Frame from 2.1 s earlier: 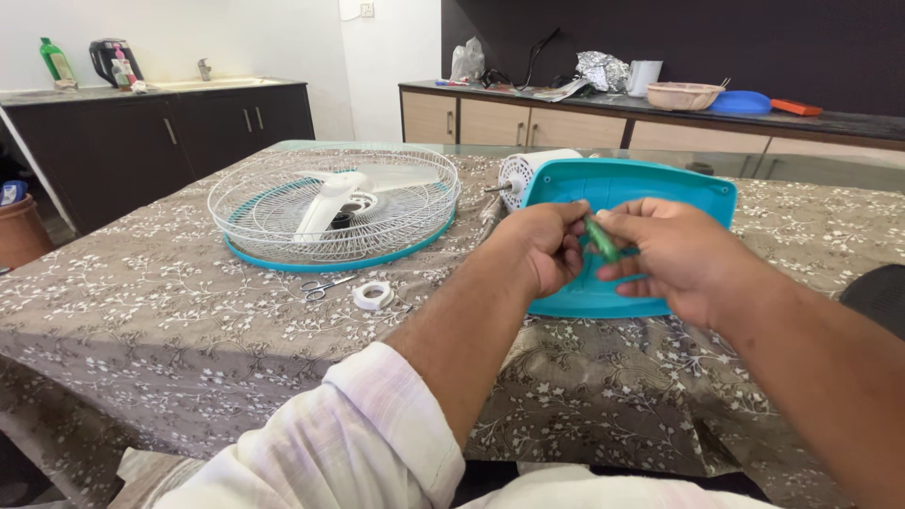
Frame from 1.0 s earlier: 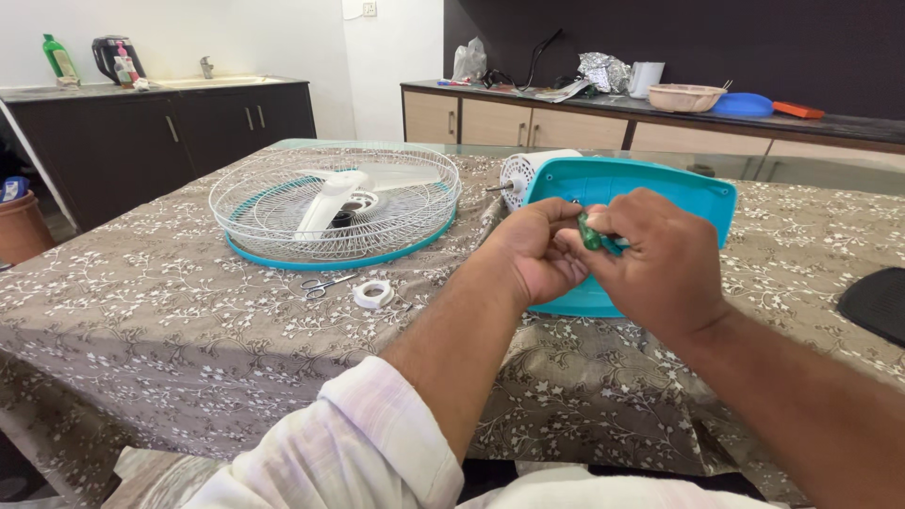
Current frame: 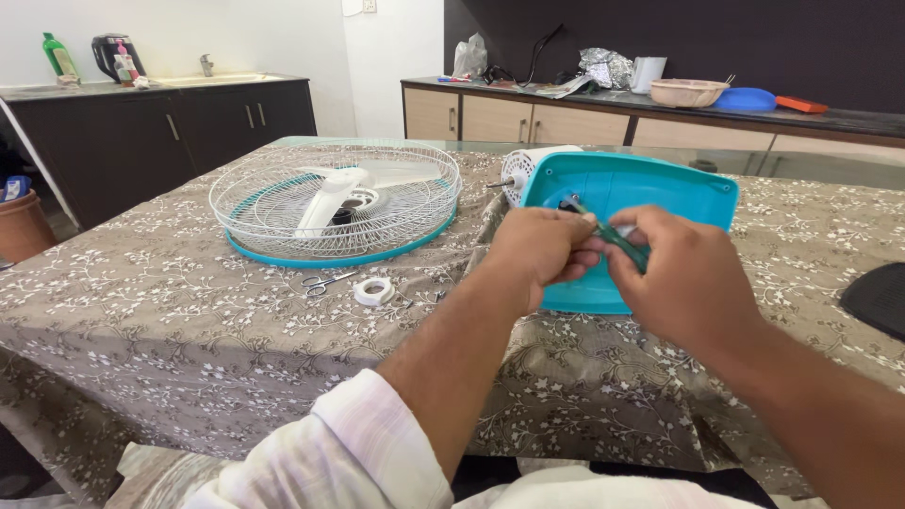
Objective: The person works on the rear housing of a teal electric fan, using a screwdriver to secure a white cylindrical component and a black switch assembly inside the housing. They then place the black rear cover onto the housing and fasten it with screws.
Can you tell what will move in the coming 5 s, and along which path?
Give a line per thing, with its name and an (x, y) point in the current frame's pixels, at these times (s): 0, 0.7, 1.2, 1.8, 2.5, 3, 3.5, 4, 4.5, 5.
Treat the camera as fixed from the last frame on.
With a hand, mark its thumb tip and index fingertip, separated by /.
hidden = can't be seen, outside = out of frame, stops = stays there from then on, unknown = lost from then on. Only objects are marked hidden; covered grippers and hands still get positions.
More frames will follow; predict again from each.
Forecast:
green-handled screwdriver: (611, 238) (609, 224) (618, 230) (621, 231) (618, 248) (619, 237) (616, 246) (633, 244) (620, 207) (643, 224)
left hand: (595, 215)/(596, 229) (585, 214)/(557, 177) (587, 217)/(553, 186) (587, 221)/(549, 181) (590, 223)/(550, 187) (587, 224)/(546, 186) (587, 226)/(543, 185) (588, 221)/(552, 172) (589, 220)/(565, 158) (583, 215)/(561, 163)
right hand: (613, 252)/(619, 220) (594, 237)/(598, 211) (606, 233)/(607, 216) (612, 214)/(601, 232) (613, 222)/(609, 238) (624, 213)/(614, 237) (611, 218)/(590, 225) (606, 220)/(627, 218) (636, 210)/(645, 223) (633, 200)/(637, 217)

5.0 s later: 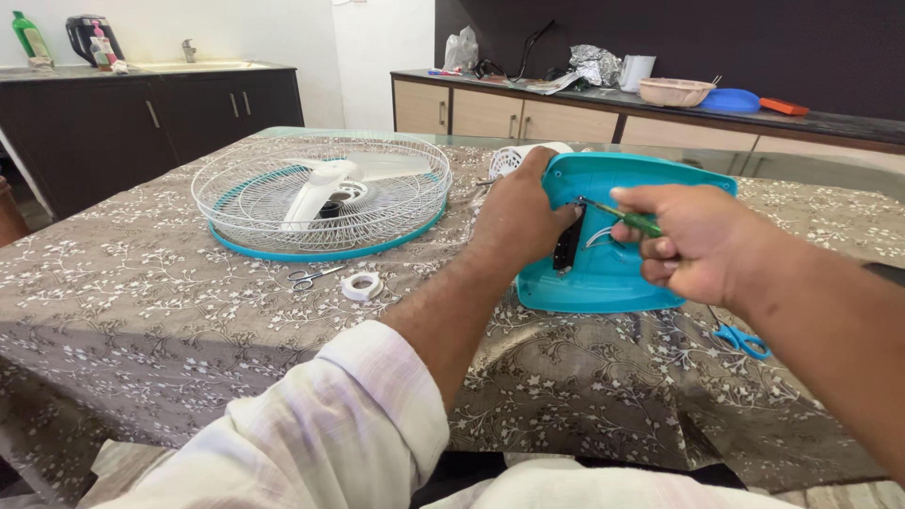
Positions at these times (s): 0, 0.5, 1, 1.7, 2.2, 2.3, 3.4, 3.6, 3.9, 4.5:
green-handled screwdriver: (635, 222) (603, 207) (613, 227) (611, 214) (604, 215) (597, 219) (622, 218) (616, 218) (613, 220) (604, 218)
right hand: (626, 198)/(629, 215) (610, 207)/(631, 222) (622, 233)/(605, 229) (620, 220)/(639, 237) (613, 221)/(626, 237) (603, 227)/(622, 241) (629, 227)/(634, 232) (623, 228)/(629, 233) (619, 228)/(629, 232) (620, 229)/(629, 242)

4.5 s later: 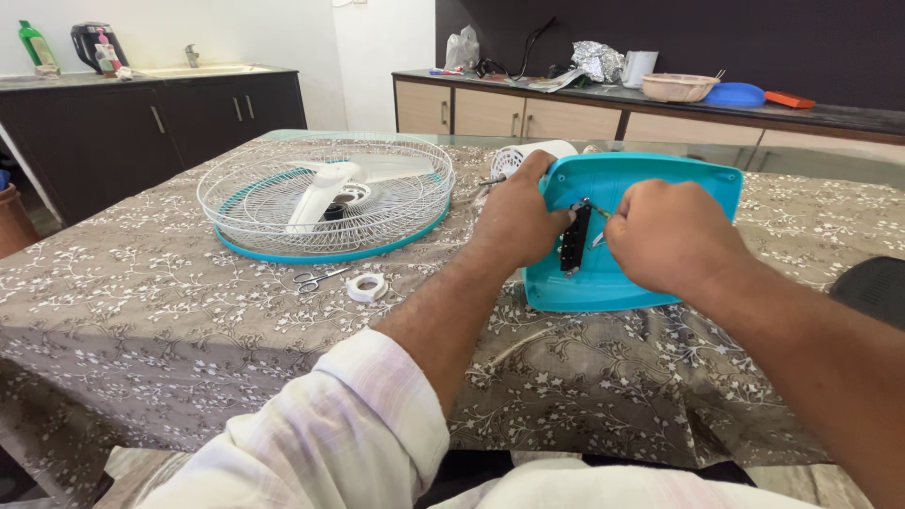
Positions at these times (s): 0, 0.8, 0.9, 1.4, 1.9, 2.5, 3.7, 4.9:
green-handled screwdriver: (604, 213) (618, 237) (623, 237) (609, 208) (599, 213) (602, 239) (400, 267) (390, 272)
left hand: (570, 217)/(552, 168) (575, 216)/(549, 171) (575, 216)/(549, 171) (574, 219)/(550, 174) (573, 229)/(546, 173) (566, 225)/(532, 169) (381, 277)/(374, 277) (557, 280)/(532, 254)
right hand: (620, 224)/(630, 238) (607, 216)/(606, 223) (611, 213)/(610, 223) (626, 214)/(630, 222) (602, 223)/(599, 236) (603, 226)/(595, 237) (559, 355)/(564, 330) (770, 314)/(812, 298)

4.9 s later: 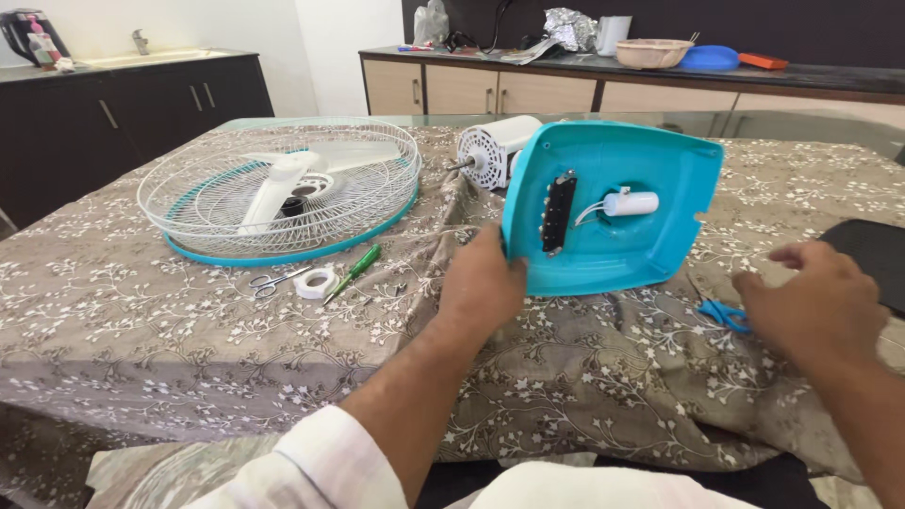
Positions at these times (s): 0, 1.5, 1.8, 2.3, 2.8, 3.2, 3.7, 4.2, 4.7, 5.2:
teal fan housing with motor: (611, 209) (575, 206) (562, 206) stops
black vented cover: (871, 257) (891, 282) (901, 250) outside hidden hidden hidden (595, 175) (571, 207) (568, 218)
left hand: (528, 263)/(502, 237) (495, 252)/(455, 228) (497, 251)/(448, 221) (502, 250)/(468, 206) (626, 268)/(618, 235) (558, 306)/(616, 252) (568, 264)/(570, 238) (495, 200)/(471, 162) (495, 224)/(465, 225) (487, 231)/(465, 214)
right hand: (744, 283)/(785, 264) (812, 281)/(804, 311) (819, 279)/(797, 302) (824, 255)/(787, 263) (700, 248)/(680, 237) (811, 220)/(761, 252) (791, 242)/(749, 255) (691, 225)/(701, 208) (671, 232)/(697, 209) (662, 235)/(657, 243)

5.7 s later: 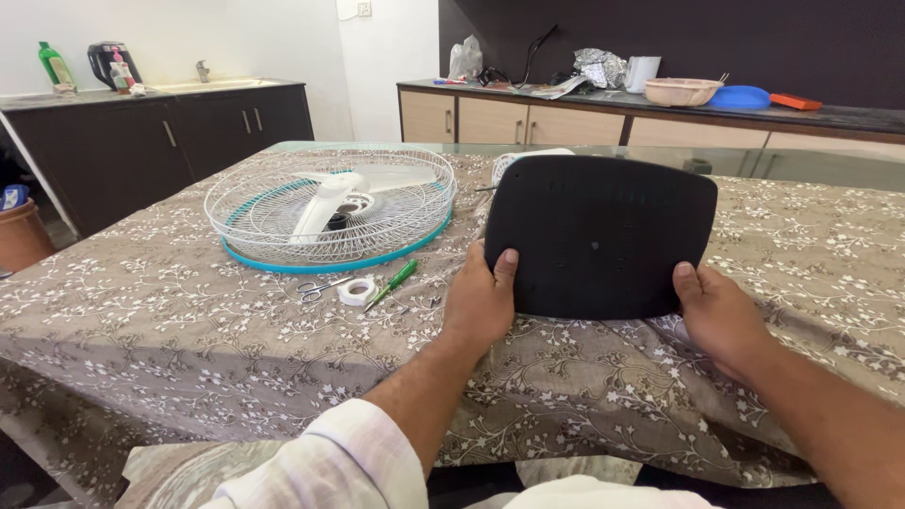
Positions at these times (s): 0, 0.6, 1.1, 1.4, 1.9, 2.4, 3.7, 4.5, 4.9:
teal fan housing with motor: (560, 202) (519, 168) (522, 168) (523, 170) (524, 158) (526, 159) (522, 167) (524, 161) (539, 166)
left hand: (511, 250)/(490, 245) (542, 177)/(521, 166) (555, 158)/(535, 176) (550, 160)/(532, 180) (550, 182)/(518, 170) (543, 298)/(505, 236) (547, 187)/(516, 168) (536, 175)/(525, 165) (516, 259)/(506, 242)
right hand: (677, 266)/(667, 286) (714, 210)/(693, 214) (714, 187)/(675, 203) (708, 192)/(672, 204) (703, 193)/(684, 221) (629, 277)/(646, 245) (669, 215)/(700, 199) (659, 205)/(685, 187) (621, 296)/(649, 258)

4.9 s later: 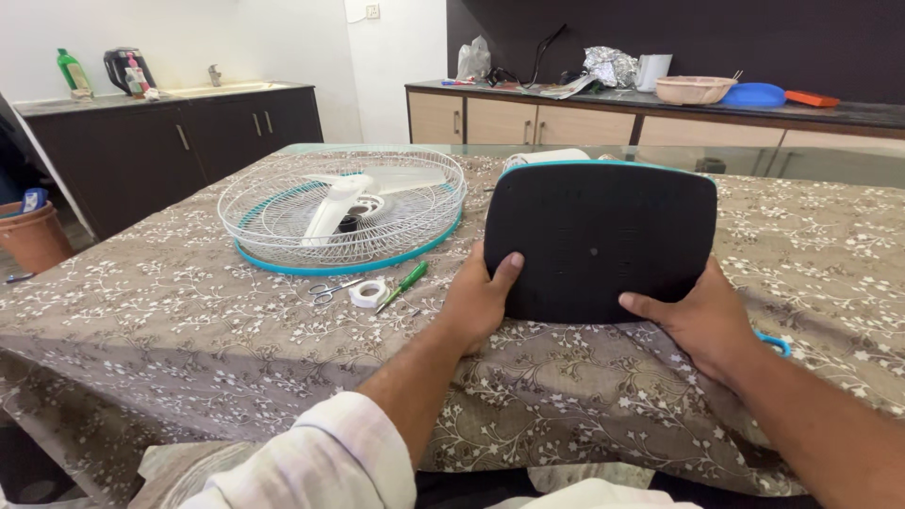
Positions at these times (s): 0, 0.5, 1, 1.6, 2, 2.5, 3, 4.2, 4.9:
teal fan housing with motor: (544, 163) (546, 157) (536, 161) (534, 162) (527, 159) stops
left hand: (522, 256)/(512, 240) (534, 290)/(510, 242) (548, 275)/(518, 237) (563, 192)/(532, 175) (546, 270)/(500, 226) (544, 296)/(499, 241) (438, 282)/(432, 278) (413, 309)/(397, 311) (518, 327)/(515, 322)
right hand: (630, 293)/(658, 254) (629, 296)/(670, 251) (633, 283)/(659, 246) (665, 217)/(675, 204) (640, 270)/(674, 253) (627, 304)/(688, 260) (676, 258)/(730, 247) (687, 259)/(719, 255) (539, 328)/(540, 292)

